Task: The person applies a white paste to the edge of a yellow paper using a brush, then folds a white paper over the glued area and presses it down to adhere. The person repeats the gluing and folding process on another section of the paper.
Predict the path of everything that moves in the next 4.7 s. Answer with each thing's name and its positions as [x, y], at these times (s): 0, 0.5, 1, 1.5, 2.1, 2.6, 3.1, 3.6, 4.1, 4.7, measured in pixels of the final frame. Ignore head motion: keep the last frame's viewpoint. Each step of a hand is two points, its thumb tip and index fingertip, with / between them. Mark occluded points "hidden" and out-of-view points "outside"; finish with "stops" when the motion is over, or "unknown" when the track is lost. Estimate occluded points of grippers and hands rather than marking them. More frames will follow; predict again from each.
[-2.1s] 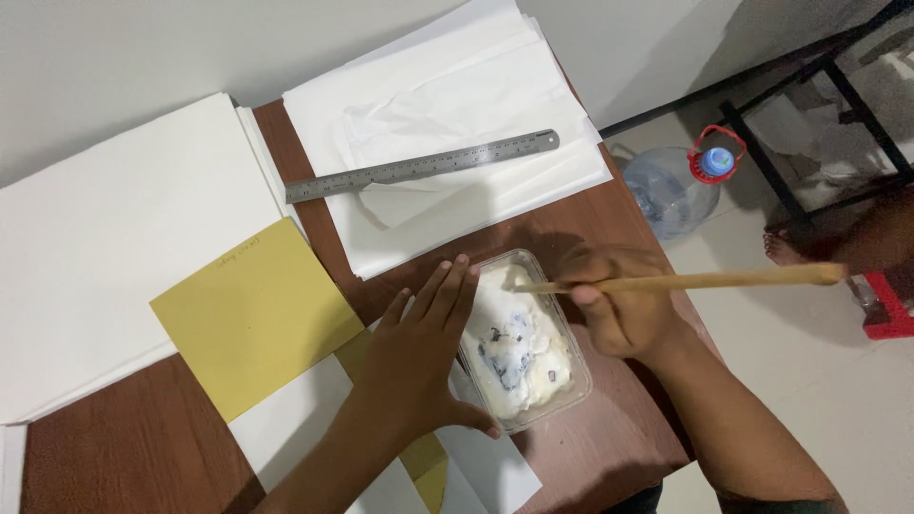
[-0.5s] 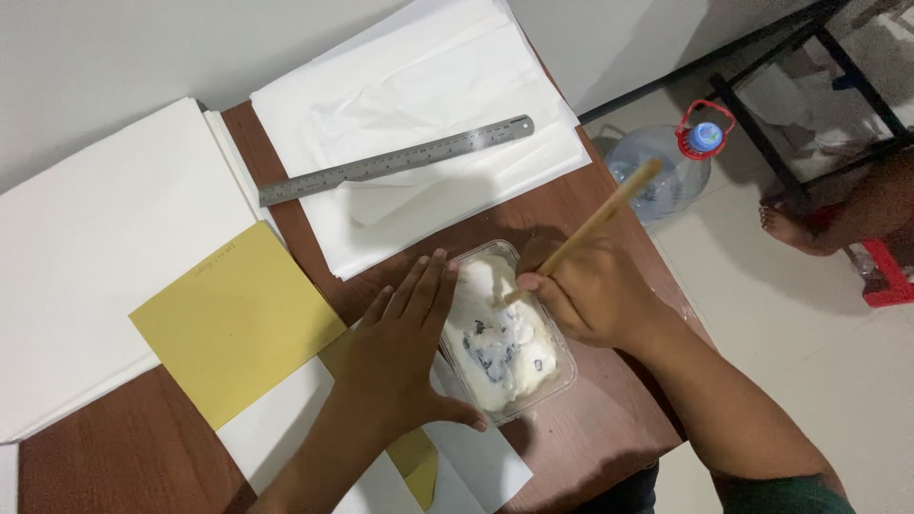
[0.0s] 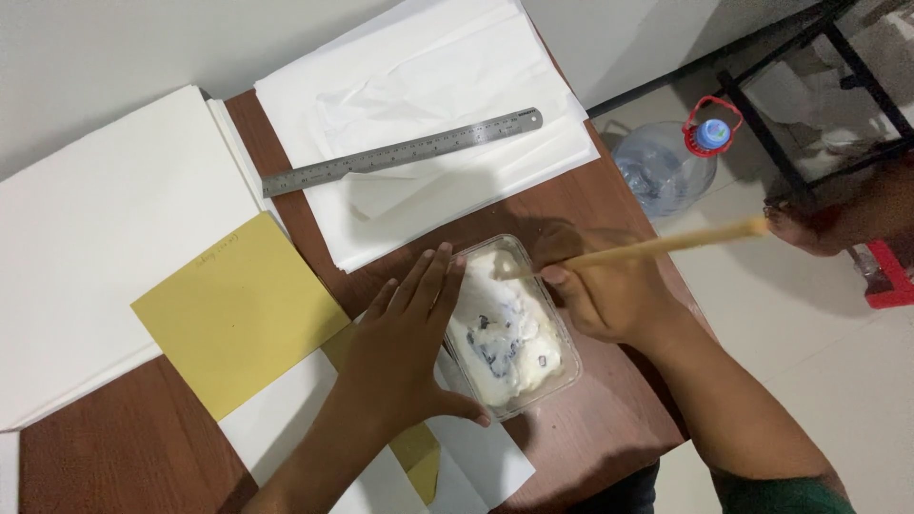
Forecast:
long wooden paintbrush: [636, 250] [623, 200] [594, 213] [614, 223] [669, 288] [712, 271] [709, 165] [592, 289] [472, 400] [451, 483]
left hand: [492, 432]/[456, 261] [494, 432]/[459, 264] [488, 431]/[460, 267] [492, 433]/[461, 267] [496, 434]/[463, 266] [500, 407]/[477, 260] outside/[290, 451] [356, 509]/[299, 411] outside/[292, 402] outside/[309, 401]
right hand: [552, 266]/[543, 270] [573, 271]/[553, 279] [553, 281]/[558, 296] [547, 282]/[572, 299] [550, 288]/[544, 278] [603, 261]/[606, 284] [578, 202]/[597, 209] [541, 306]/[546, 302] [398, 427]/[386, 415] [419, 509]/[447, 477]

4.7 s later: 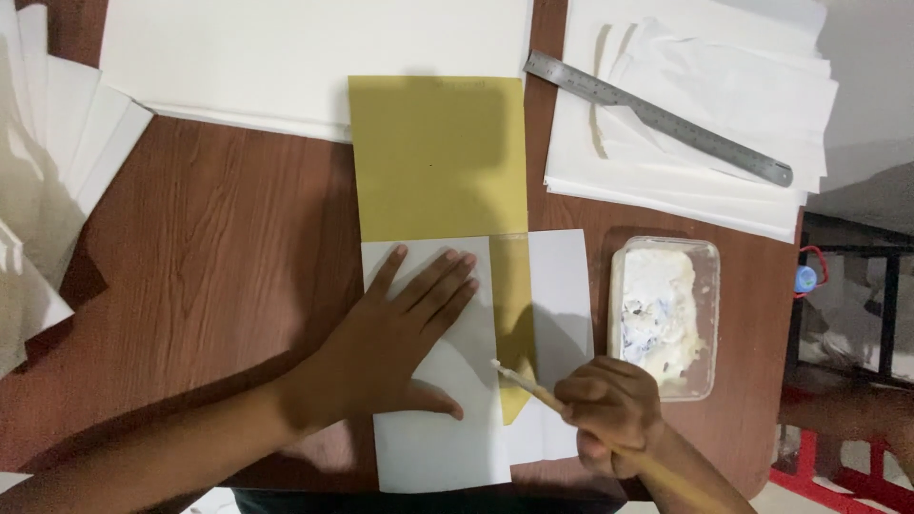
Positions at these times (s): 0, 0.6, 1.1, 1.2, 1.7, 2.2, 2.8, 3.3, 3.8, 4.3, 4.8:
long wooden paintbrush: [607, 433] [570, 454] [641, 334] [656, 338] [622, 465] [597, 480] [590, 465] [649, 353] [668, 411] [696, 415] [590, 350]
left hand: [462, 420]/[473, 281] [461, 430]/[470, 275] [462, 429]/[469, 275] [462, 428]/[467, 274] [461, 423]/[468, 280] [472, 411]/[465, 273] [473, 410]/[466, 272] stops
right hand: [588, 439]/[576, 423] [538, 457]/[531, 434] [558, 384]/[552, 392] [557, 381]/[550, 386] [586, 442]/[587, 436] [540, 456]/[533, 435] [552, 452]/[544, 425] [563, 409]/[547, 415] [545, 410]/[543, 410] [596, 411]/[576, 410] [520, 410]/[519, 410]

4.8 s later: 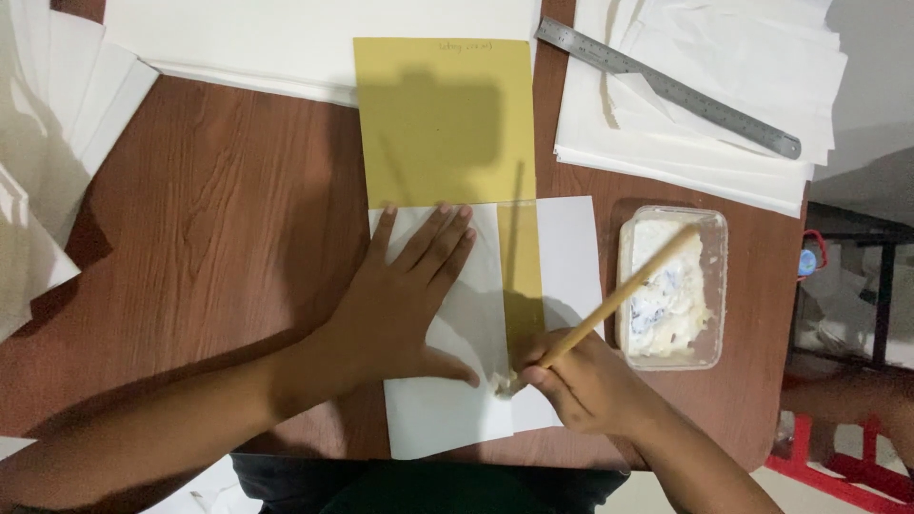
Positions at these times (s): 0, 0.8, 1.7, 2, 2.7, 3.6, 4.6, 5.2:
long wooden paintbrush: [600, 311] [711, 356] [570, 314] [561, 299] [721, 410] outside outside outside
left hand: [479, 382]/[474, 228] [480, 390]/[476, 229] [480, 388]/[475, 231] [479, 388]/[474, 236] [479, 387]/[472, 246] stops
right hand: [530, 370]/[528, 372] [592, 364]/[564, 366] [517, 377]/[521, 381] [529, 367]/[523, 380] [608, 387]/[605, 373] outside/[579, 489] [580, 478]/[554, 469] [567, 475]/[545, 452]

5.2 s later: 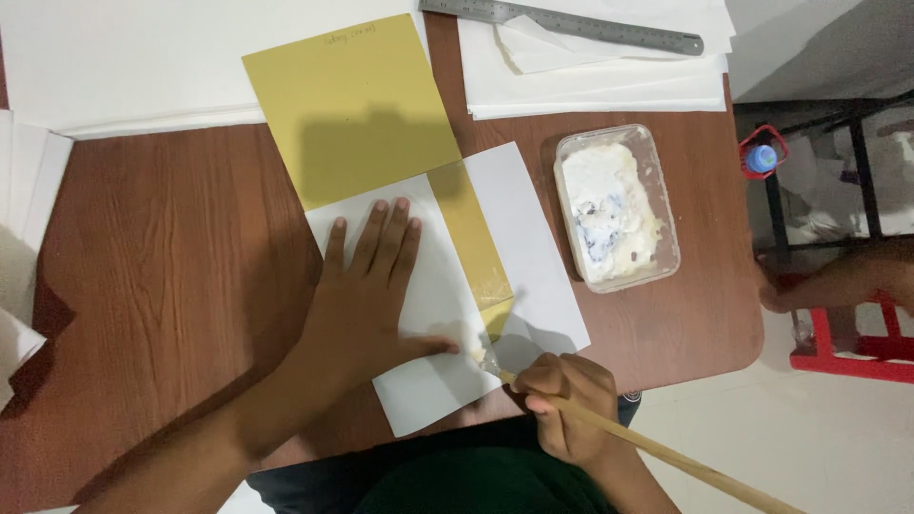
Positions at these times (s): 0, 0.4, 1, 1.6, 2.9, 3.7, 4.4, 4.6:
long wooden paintbrush: [650, 447] [655, 430] [699, 430] [694, 447] [684, 428] [695, 407] [640, 511] [626, 501]
left hand: [458, 348]/[412, 220] [457, 348]/[414, 220] [458, 351]/[413, 220] [458, 349]/[414, 219] [456, 349]/[415, 222] [459, 350]/[414, 223] [545, 513]/[548, 489] [514, 501]/[525, 488]
right hand: [539, 398]/[523, 387] [541, 391]/[528, 388] [571, 395]/[551, 394] [599, 415]/[565, 397] [559, 391]/[542, 384] [594, 399]/[566, 402] [544, 483]/[556, 464] [541, 495]/[545, 479]

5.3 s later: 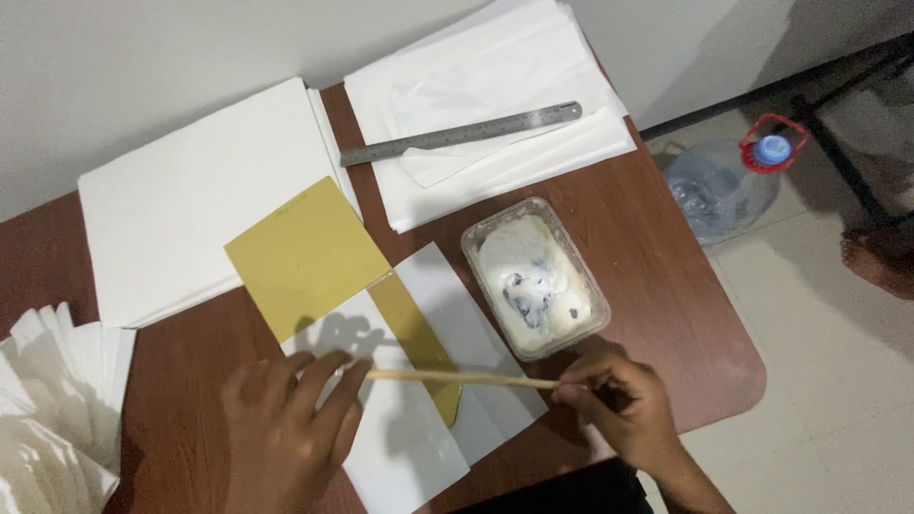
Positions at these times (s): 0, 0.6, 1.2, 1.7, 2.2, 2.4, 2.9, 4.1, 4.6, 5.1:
long wooden paintbrush: [474, 378] [550, 280] [549, 275] [540, 281] stops
folded white paper sheet: [410, 385] [410, 385] [410, 385] [410, 385] [387, 399] [376, 404] [370, 415] [361, 382] stops
left hand: [351, 381]/[363, 362] [473, 234]/[489, 224] [469, 241]/[468, 227] [364, 363]/[340, 306] [345, 378]/[322, 336] [346, 376]/[335, 327] [353, 375]/[342, 327] [363, 393]/[338, 323] stops
right hand: [563, 391]/[566, 384] [663, 321]/[663, 319] [666, 329]/[662, 318] [519, 420]/[520, 411] [436, 417]/[470, 371] [426, 424]/[438, 400] [371, 364]/[396, 358] [350, 329]/[364, 338] [360, 331]/[373, 340] [361, 335]/[373, 343]

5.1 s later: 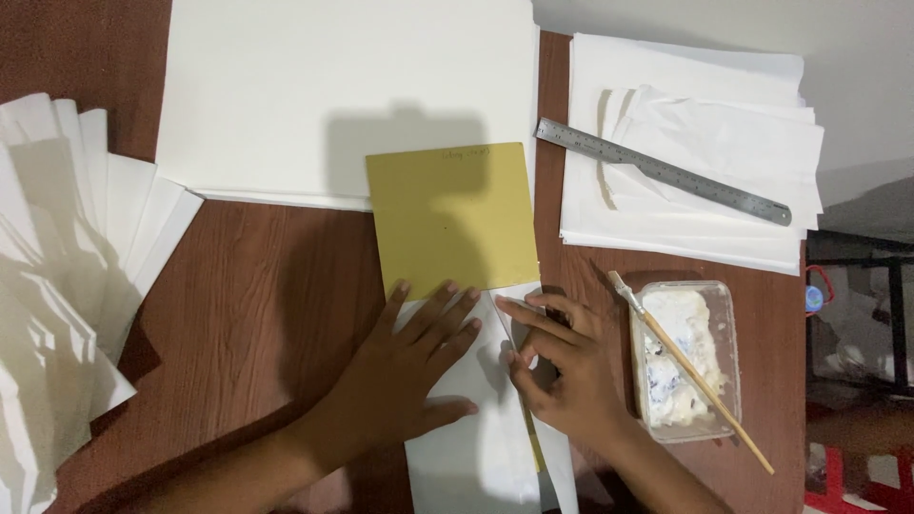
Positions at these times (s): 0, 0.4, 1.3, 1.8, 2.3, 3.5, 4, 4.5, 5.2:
folded white paper sheet: [484, 404] [483, 405] [488, 415] [478, 408] [476, 404] [480, 423] stops
left hand: [476, 407]/[476, 326] [476, 409]/[477, 327] [507, 458]/[498, 348] [504, 462]/[507, 344] [509, 458]/[492, 331] [489, 401]/[482, 320] stops
right hand: [508, 355]/[527, 373] [505, 356]/[529, 374] outside/[588, 496] outside outside/[545, 513] [512, 449]/[526, 380] [497, 361]/[525, 352] [524, 351]/[532, 367] [505, 350]/[509, 358]

